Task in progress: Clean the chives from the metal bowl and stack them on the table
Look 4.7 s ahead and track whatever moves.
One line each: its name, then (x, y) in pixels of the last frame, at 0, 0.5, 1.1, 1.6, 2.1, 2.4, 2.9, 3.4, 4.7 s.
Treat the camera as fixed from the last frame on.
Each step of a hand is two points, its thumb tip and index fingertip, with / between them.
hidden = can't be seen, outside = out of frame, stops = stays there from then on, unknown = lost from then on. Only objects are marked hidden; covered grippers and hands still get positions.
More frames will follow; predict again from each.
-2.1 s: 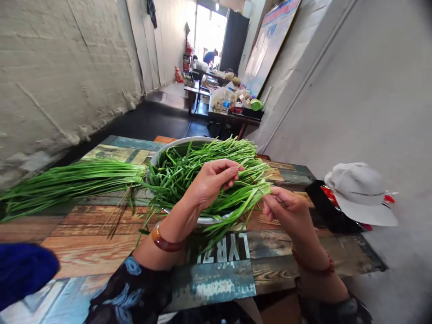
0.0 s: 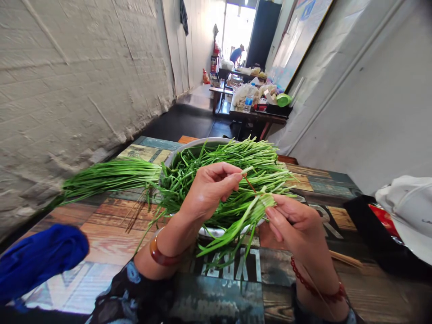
skewer of chives: (250, 213) (249, 214) (249, 216) (250, 218) (251, 217) (251, 214) (253, 217) outside (265, 276)
single chive stalk: (246, 171) (244, 171) (243, 177) (243, 182) (251, 191) (254, 188) (259, 188) hidden hidden
left hand: (246, 176)/(242, 178) (245, 174)/(241, 182) (246, 178)/(246, 186) (245, 181)/(246, 193) (249, 191)/(246, 203) (256, 192)/(254, 193) (259, 194)/(255, 201) unknown
right hand: (264, 208)/(252, 202) (263, 210)/(252, 205) (262, 210)/(254, 206) (267, 213)/(255, 208) (265, 212)/(254, 206) (262, 209)/(252, 201) (267, 213)/(266, 227) (353, 297)/(327, 299) (310, 285)/(300, 282)

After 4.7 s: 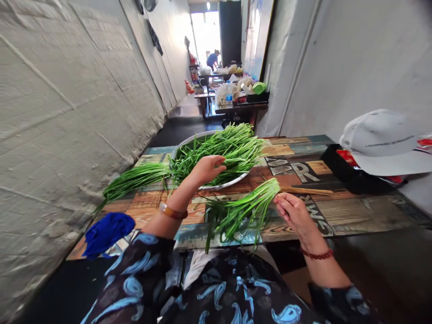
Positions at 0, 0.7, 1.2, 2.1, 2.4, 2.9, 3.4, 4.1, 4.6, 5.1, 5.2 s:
skewer of chives: (251, 205) (251, 206) (252, 209) (257, 209) (259, 217) (254, 210) (247, 194) (245, 198) (218, 140) (260, 32) (253, 56)
handful of loose chives: hidden (245, 144) (244, 152) (242, 168) (242, 176) (242, 176) hidden hidden hidden hidden hidden
single chive stalk: hidden hidden hidden hidden hidden hidden (245, 160) (244, 161) (206, 126) outside (218, 25)
left hand: (225, 168)/(226, 160) (229, 158)/(230, 154) unknown
right hand: (277, 199)/(275, 204) (275, 198)/(273, 203) (275, 199)/(274, 203) (280, 204)/(278, 208) (282, 219)/(280, 223) (273, 216)/(269, 220) (263, 196)/(260, 202) (267, 203)/(262, 210) (230, 141)/(229, 147) (276, 26)/(273, 28) (279, 53)/(275, 58)

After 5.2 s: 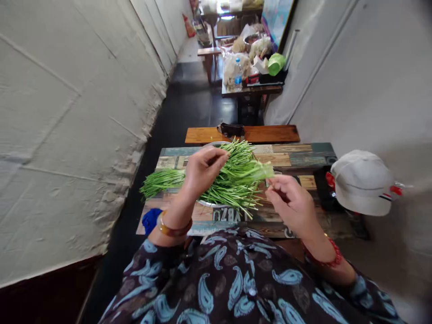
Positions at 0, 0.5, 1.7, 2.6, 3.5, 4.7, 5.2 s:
skewer of chives: (252, 175) (256, 190) (192, 190) (204, 188) (200, 191) (215, 182) (203, 163)
single chive stalk: (228, 155) (237, 172) (182, 161) (198, 160) (191, 164) hidden hidden
left hand: (227, 158)/(229, 160) (238, 172)/(237, 178) (181, 165)/(180, 172) (197, 165)/(194, 173) (188, 166)/(193, 172) unknown
right hand: (267, 192)/(266, 187) (272, 199)/(269, 204) (200, 194)/(203, 210) (214, 189)/(216, 205) (211, 192)/(213, 206) (224, 184)/(223, 187) (218, 158)/(217, 165)

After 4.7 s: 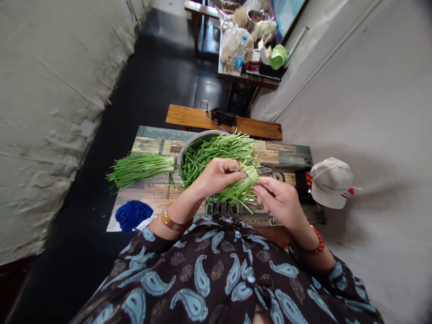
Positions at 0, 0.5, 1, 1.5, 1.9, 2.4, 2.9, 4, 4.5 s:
skewer of chives: (243, 183) (244, 165) (249, 175) (252, 176) (245, 164) (248, 167) (243, 189) (242, 209) (258, 207)
right hand: (256, 187)/(252, 189) (264, 161)/(260, 168) (256, 148)/(243, 148) (256, 139)/(250, 149) (269, 142)/(262, 143) (267, 149)/(261, 146) (252, 186)/(254, 181) (257, 215)/(252, 214) (269, 211)/(264, 212)

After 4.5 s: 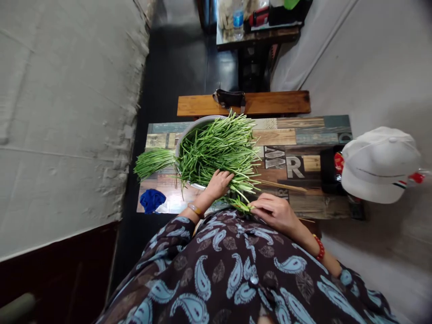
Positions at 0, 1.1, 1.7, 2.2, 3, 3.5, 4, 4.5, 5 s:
skewer of chives: (239, 204) (243, 184) (250, 180) (251, 177) (245, 183) (245, 183) (245, 182) (244, 181) (243, 177)
single chive stalk: hidden hidden (244, 151) (240, 148) (239, 159) (240, 158) (240, 159) (240, 159) hidden
left hand: (226, 186)/(233, 176) (241, 159)/(244, 158) (243, 153)/(243, 156) (241, 156)/(243, 156) (243, 163)/(243, 164) (241, 164)/(243, 163) (242, 164)/(245, 165) (242, 163)/(243, 167) (246, 167)/(247, 168)
right hand: (251, 210)/(247, 210) (256, 182)/(253, 182) (263, 176)/(259, 177) (263, 170)/(260, 169) (255, 174)/(254, 176) (255, 174)/(254, 176) (255, 173)/(254, 175) (253, 171)/(253, 173) (250, 169)/(250, 171)

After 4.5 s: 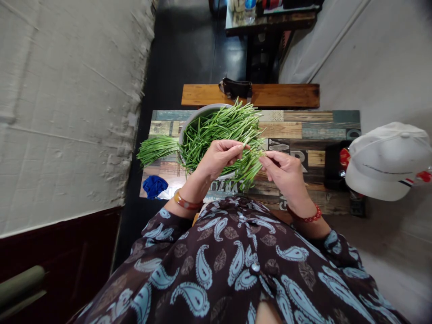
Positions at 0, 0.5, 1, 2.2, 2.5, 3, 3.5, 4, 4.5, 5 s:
skewer of chives: (248, 167) (248, 162) (248, 159) (252, 176) (249, 174) (253, 165) (251, 165) (247, 175) (249, 158) (249, 156)
left hand: (248, 146)/(248, 153) (251, 152)/(252, 153) (251, 149)/(249, 153) (240, 160)/(241, 161) (241, 162)/(242, 161) (235, 149)/(234, 150) (226, 137)/(227, 138) (239, 154)/(239, 155) (238, 137)/(239, 137) (242, 136)/(245, 138)
right hand: (258, 157)/(257, 160) (256, 153)/(254, 157) (270, 160)/(266, 162) (272, 183)/(269, 187) (269, 181)/(266, 185) (273, 172)/(269, 174) (273, 171)/(269, 174) (266, 182)/(262, 186) (271, 166)/(264, 164) (269, 166)/(262, 162)

